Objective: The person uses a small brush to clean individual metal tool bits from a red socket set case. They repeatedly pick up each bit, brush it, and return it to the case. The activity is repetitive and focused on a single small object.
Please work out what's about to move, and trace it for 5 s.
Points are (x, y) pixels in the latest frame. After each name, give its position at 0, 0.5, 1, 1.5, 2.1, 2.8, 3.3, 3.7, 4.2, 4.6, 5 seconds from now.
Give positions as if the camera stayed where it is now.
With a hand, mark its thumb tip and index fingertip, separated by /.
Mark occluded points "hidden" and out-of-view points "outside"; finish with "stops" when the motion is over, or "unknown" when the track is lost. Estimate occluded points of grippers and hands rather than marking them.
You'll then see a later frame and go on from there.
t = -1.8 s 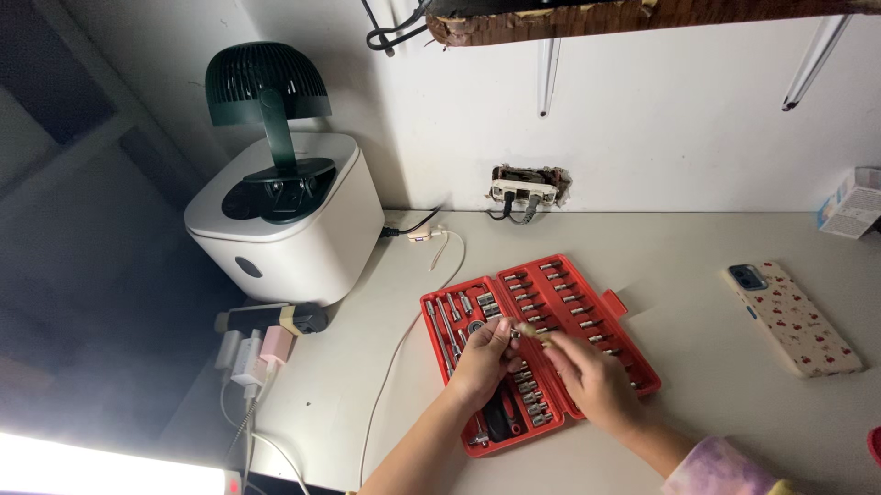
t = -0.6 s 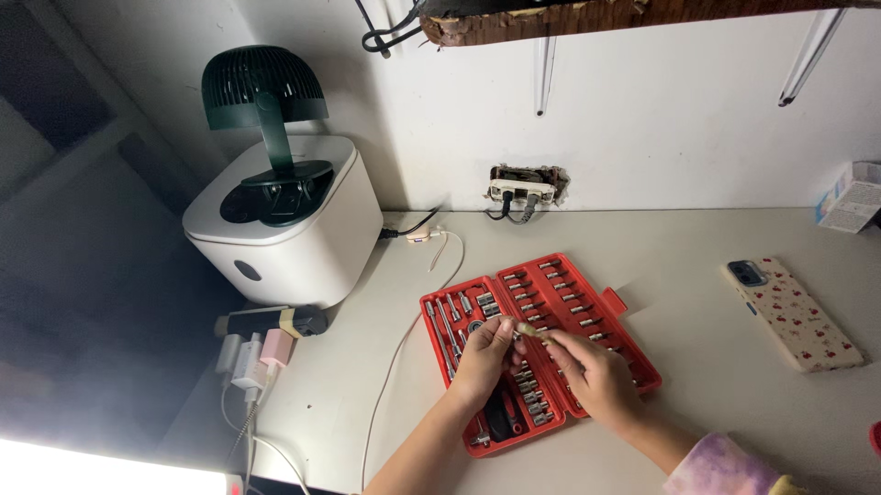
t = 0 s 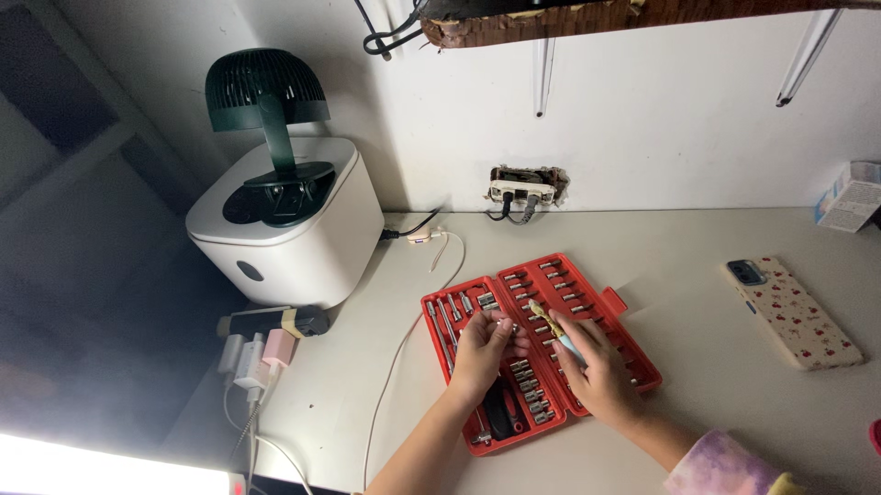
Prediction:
small toothbrush with light blue handle: (557, 331) (555, 331) (557, 324) (426, 333) (364, 385) (377, 364) (413, 375) (507, 362) (546, 341) (536, 359) (525, 365)
chrome socket bit: (512, 327) hidden hidden hidden hidden hidden hidden hidden hidden (489, 347) (487, 354)
left hand: (506, 318)/(509, 318) (501, 312)/(509, 306) (494, 301)/(501, 290) (508, 318)/(513, 303) (514, 347)/(517, 318) (503, 344)/(504, 318) (499, 341)/(499, 318) (477, 333)/(479, 312) (493, 335)/(479, 326) (498, 355)/(496, 340) (498, 361)/(485, 318)
right hand: (557, 348)/(555, 312) (552, 347)/(550, 313) (548, 335)/(550, 303) (441, 345)/(422, 324) (372, 385)/(371, 381) (383, 360)/(384, 364) (422, 371)/(415, 380) (517, 363)/(504, 365) (552, 362)/(549, 335) (537, 371)/(533, 345) (530, 376)/(523, 352)

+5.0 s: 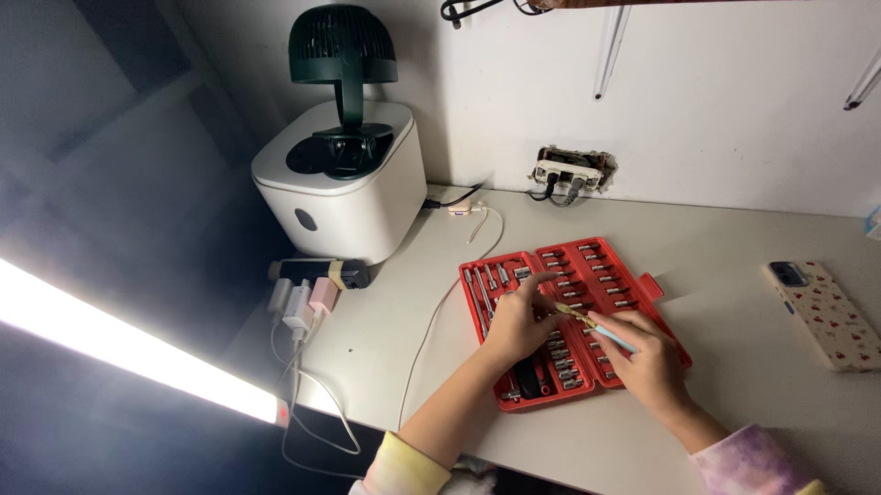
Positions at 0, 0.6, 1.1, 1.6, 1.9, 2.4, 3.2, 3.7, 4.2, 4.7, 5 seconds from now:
chrome socket bit: (553, 311) (557, 309) (561, 307) (561, 306) (563, 307) (561, 306) (560, 301) (559, 305) (559, 297) stops
left hand: (565, 318)/(555, 275) (565, 319)/(551, 271) (562, 318)/(552, 272) (562, 314)/(553, 271) (561, 316)/(554, 272) (562, 316)/(556, 272) (562, 312)/(555, 272) (560, 311)/(558, 272) (554, 299)/(553, 270) (548, 291)/(556, 287) (547, 289)/(555, 293)

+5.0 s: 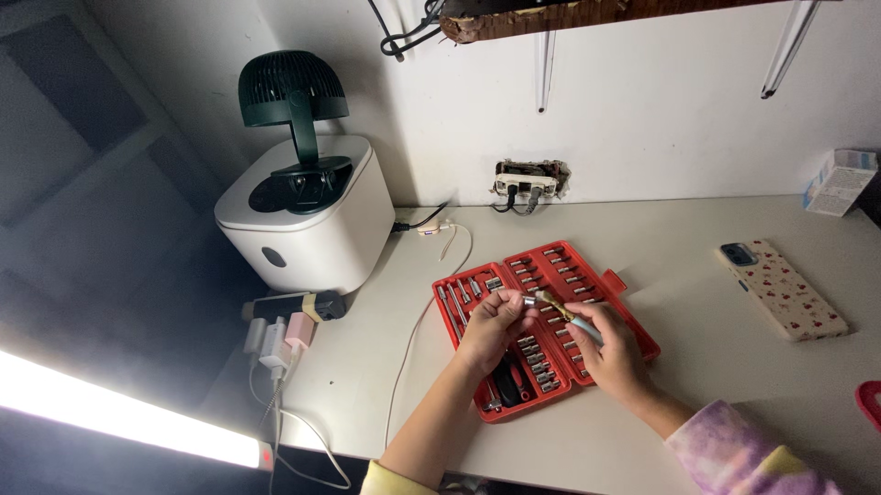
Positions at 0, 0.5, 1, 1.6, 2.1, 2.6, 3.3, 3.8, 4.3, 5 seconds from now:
chrome socket bit: (529, 300) (528, 298) (528, 298) (530, 300) (529, 301) (526, 322) (530, 335) stops
left hand: (515, 297)/(523, 300) (514, 295)/(522, 300) (513, 293)/(519, 299) (522, 300)/(539, 305) (518, 300)/(537, 303) (523, 330)/(524, 313) (527, 339)/(534, 324) (522, 343)/(527, 330) stops

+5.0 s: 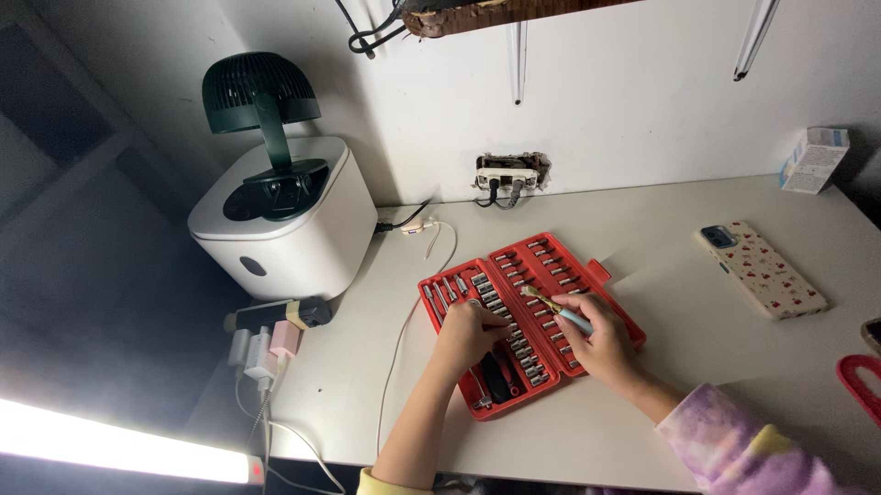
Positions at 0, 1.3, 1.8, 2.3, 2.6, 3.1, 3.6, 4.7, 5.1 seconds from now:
chrome socket bit: hidden (506, 319) (506, 319) (506, 319) (506, 319) (505, 318) (503, 317) (515, 303) (517, 306)
left hand: (506, 331)/(506, 320) (491, 326)/(497, 317) (495, 318)/(499, 315) (494, 321)/(499, 315) (494, 319)/(496, 311) (498, 319)/(496, 310) (500, 325)/(502, 307) (506, 307)/(509, 299) (508, 302)/(518, 297)

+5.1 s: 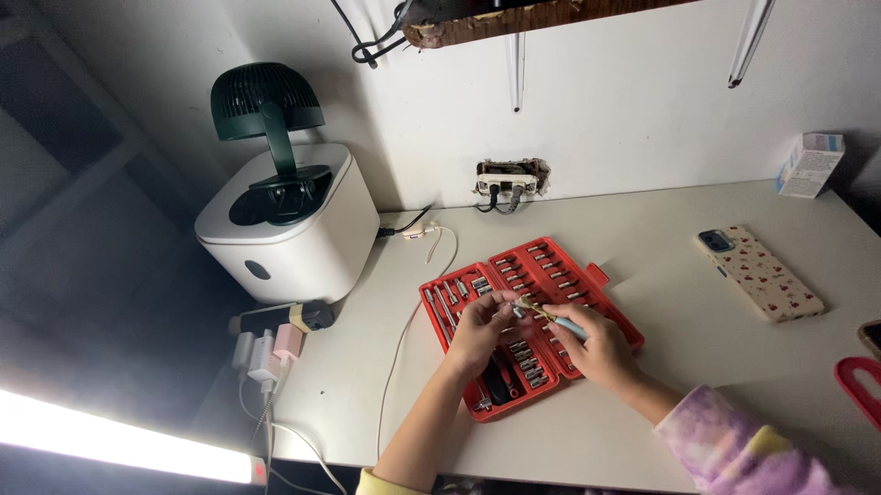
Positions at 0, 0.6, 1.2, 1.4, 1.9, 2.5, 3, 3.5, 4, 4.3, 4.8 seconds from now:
left hand: (509, 307)/(519, 302) (517, 313)/(520, 291) (519, 315)/(521, 293) (521, 317)/(522, 294) (524, 318)/(521, 294) (523, 314)/(520, 292) (520, 313)/(516, 292) stops

